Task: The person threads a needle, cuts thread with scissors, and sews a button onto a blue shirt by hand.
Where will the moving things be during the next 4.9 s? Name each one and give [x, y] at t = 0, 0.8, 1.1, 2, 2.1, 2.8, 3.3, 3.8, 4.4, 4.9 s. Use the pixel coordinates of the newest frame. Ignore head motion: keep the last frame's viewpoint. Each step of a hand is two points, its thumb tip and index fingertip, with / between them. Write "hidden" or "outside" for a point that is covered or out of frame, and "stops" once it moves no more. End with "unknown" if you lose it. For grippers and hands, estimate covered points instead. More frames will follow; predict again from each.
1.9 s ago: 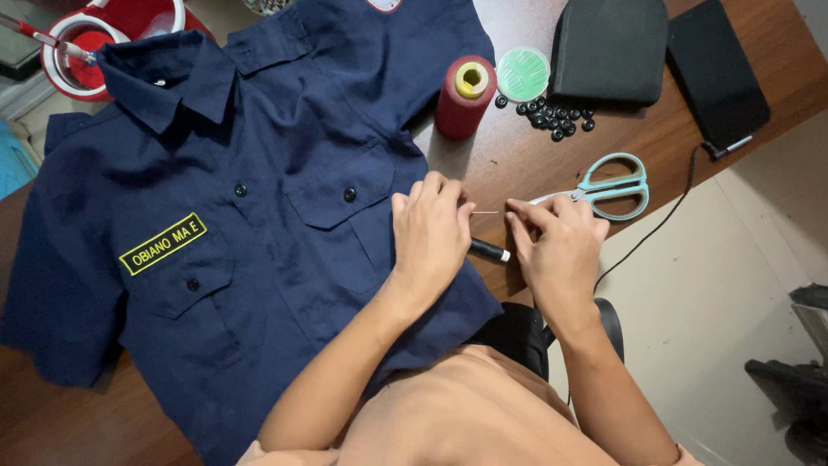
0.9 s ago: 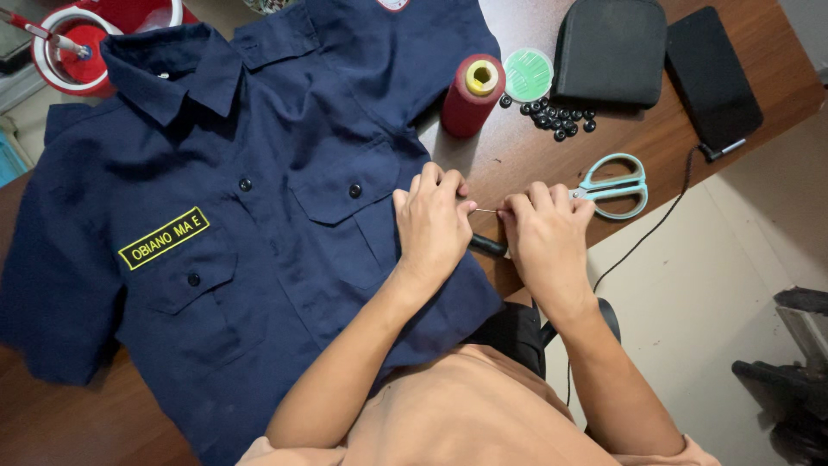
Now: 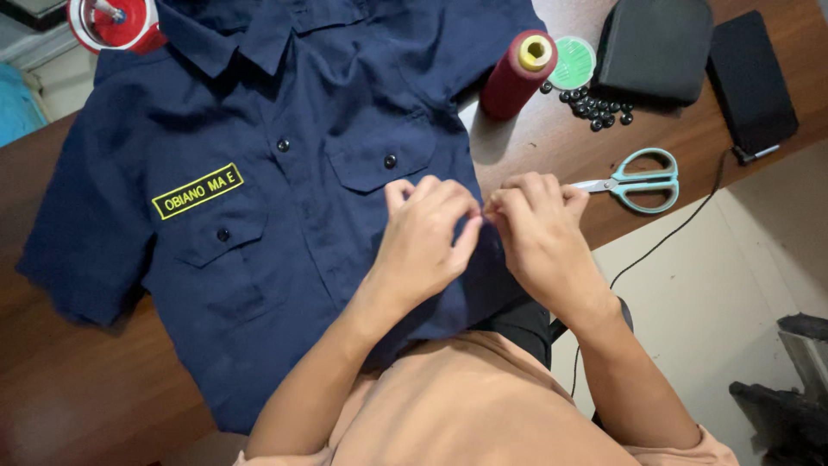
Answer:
sewing needle: [483, 212] hidden hidden [468, 272] [469, 272] hidden hidden hidden hidden hidden
left hand: [480, 223]/[473, 219] [437, 266]/[434, 260] [454, 260]/[453, 243] [472, 256]/[473, 254] [473, 258]/[472, 256] [476, 261]/[469, 253] [468, 268]/[464, 257] [465, 266]/[460, 251] [460, 256]/[458, 255] [457, 249]/[456, 248]
right hand: [496, 218]/[492, 204] [481, 251]/[486, 242] [486, 250]/[488, 238] [481, 260]/[483, 254] [485, 255]/[484, 243] [485, 255]/[485, 242] [491, 250]/[489, 242] [473, 262]/[476, 245] [470, 262]/[465, 241] [476, 235]/[470, 240]

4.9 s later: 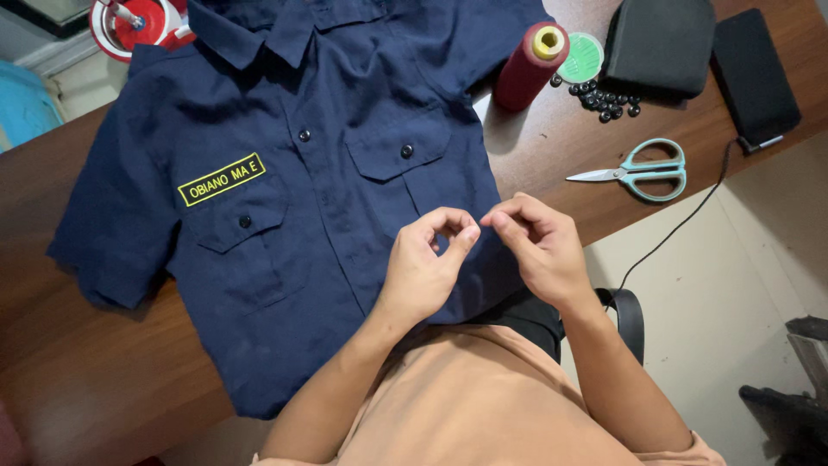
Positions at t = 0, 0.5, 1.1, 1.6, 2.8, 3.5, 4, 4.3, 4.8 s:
left hand: [476, 230]/[474, 230] [479, 233]/[475, 235] [488, 246]/[481, 238] stops
right hand: [494, 218]/[488, 223] [485, 236]/[488, 227] [494, 234]/[494, 229] stops

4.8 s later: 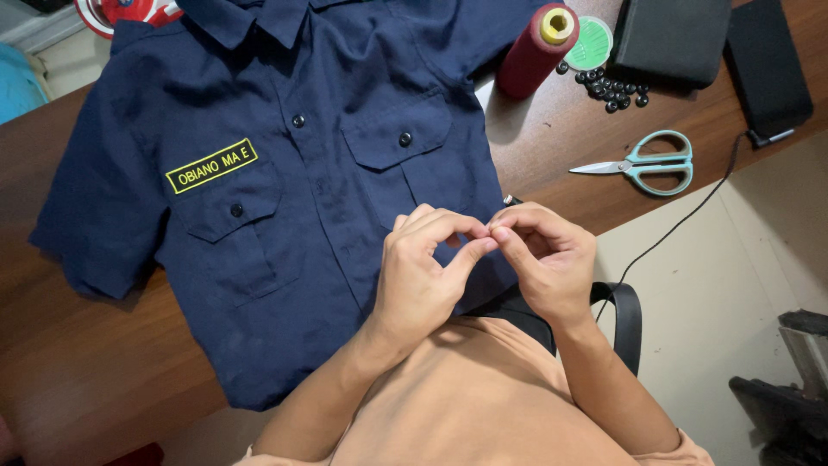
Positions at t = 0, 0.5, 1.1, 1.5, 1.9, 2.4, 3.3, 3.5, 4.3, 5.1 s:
left hand: [493, 243]/[483, 236] [490, 244]/[480, 236] [492, 243]/[481, 239] [494, 245]/[483, 241] [494, 243]/[483, 239] [493, 243]/[483, 239] [482, 240]/[471, 233] [480, 235]/[474, 222] [470, 218]/[470, 216] [448, 184]/[448, 178]
right hand: [498, 232]/[497, 224] [494, 234]/[492, 231] [504, 231]/[499, 230] [504, 231]/[499, 227] [503, 231]/[498, 228] [500, 231]/[496, 230] [488, 230]/[485, 233] [491, 226]/[488, 229] [487, 226]/[485, 226] [525, 171]/[532, 171]

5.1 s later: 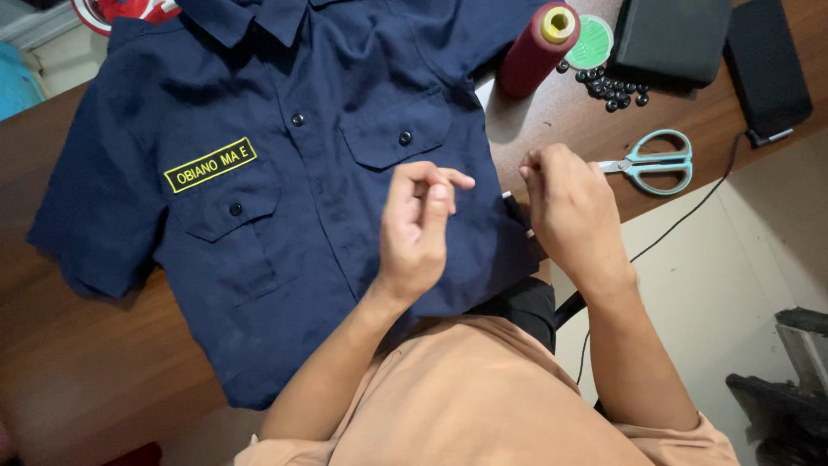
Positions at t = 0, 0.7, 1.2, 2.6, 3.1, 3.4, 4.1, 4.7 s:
sewing needle: hidden hidden [540, 176] [501, 210] [527, 195] hidden hidden [496, 215]
left hand: [447, 182]/[447, 176] [460, 200]/[460, 192] [455, 202]/[452, 204] [490, 230]/[489, 197] [461, 206]/[457, 202] [442, 205]/[439, 205] [394, 206]/[398, 180] [485, 230]/[481, 222]
right hand: [525, 169]/[532, 169] [547, 171]/[551, 156] [552, 169]/[560, 160] [511, 208]/[525, 190] [535, 187]/[555, 171] [543, 182]/[565, 169] [529, 199]/[548, 184] [505, 212]/[522, 193]

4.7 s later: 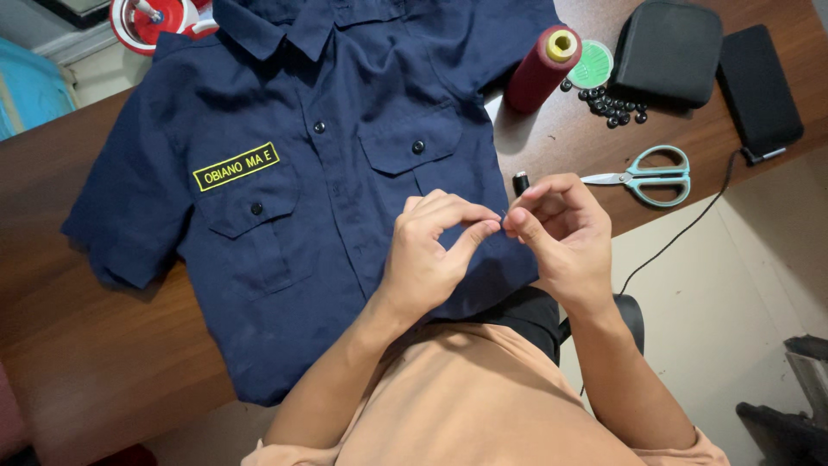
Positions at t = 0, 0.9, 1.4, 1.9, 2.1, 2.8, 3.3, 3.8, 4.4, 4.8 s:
light blue scissors: [639, 177] [639, 177] [639, 177] [639, 177] [639, 177] [639, 177] [639, 177] [639, 177] [639, 177] [660, 166]
small black thread spool: [521, 186] [521, 186] [521, 186] [521, 186] [521, 186] [521, 186] [521, 186] [522, 191] [547, 185] [549, 190]
sewing needle: [505, 216] hidden hidden hidden hidden hidden hidden [444, 217] [456, 202] [463, 193]
left hand: [495, 227]/[492, 220] [419, 199]/[414, 200] [355, 183]/[360, 182] [353, 208]/[352, 203] [347, 210]/[346, 195] [401, 206]/[408, 199] [492, 230]/[487, 232] [435, 195]/[439, 202] [427, 182]/[428, 192] [461, 200]/[450, 179]
right hand: [514, 213]/[529, 196] [555, 188]/[577, 173] [580, 178]/[600, 170] [575, 176]/[586, 171] [591, 172]/[602, 168] [539, 197]/[558, 190] [497, 239]/[517, 224] [514, 213]/[530, 198] [563, 197]/[568, 169] [650, 200]/[641, 167]

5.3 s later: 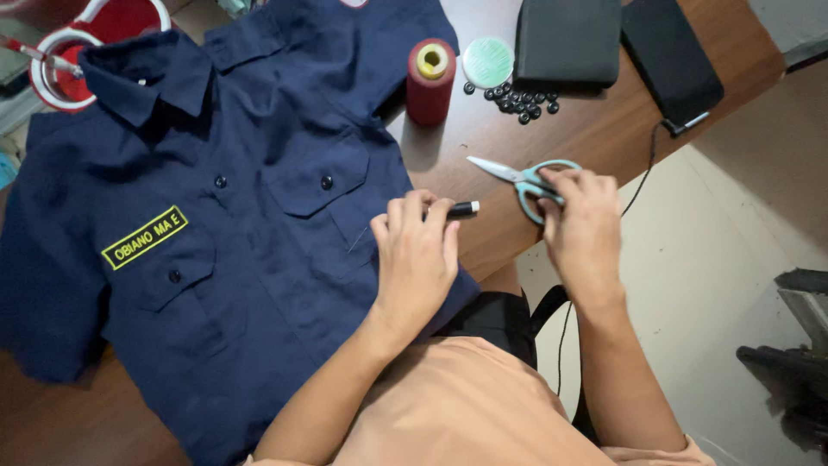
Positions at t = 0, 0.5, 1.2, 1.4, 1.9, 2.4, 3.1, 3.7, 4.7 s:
light blue scissors: [530, 181] [498, 191] [480, 205] [468, 203] [428, 229] [432, 273] [419, 310] [411, 288] [476, 186]
left hand: [456, 228]/[450, 203] [499, 212]/[486, 201] [480, 215]/[474, 207] [468, 215]/[465, 208] [441, 229]/[441, 223] [408, 244]/[403, 221] [400, 233]/[401, 233] [398, 237]/[399, 237] [399, 232]/[396, 230]
right hand: [544, 202]/[544, 171] [505, 213]/[515, 174] [522, 183]/[526, 178] [527, 167]/[531, 167] [447, 241]/[456, 198] [448, 279]/[438, 239] [450, 278]/[420, 295] [434, 266]/[418, 281] [493, 201]/[505, 175]

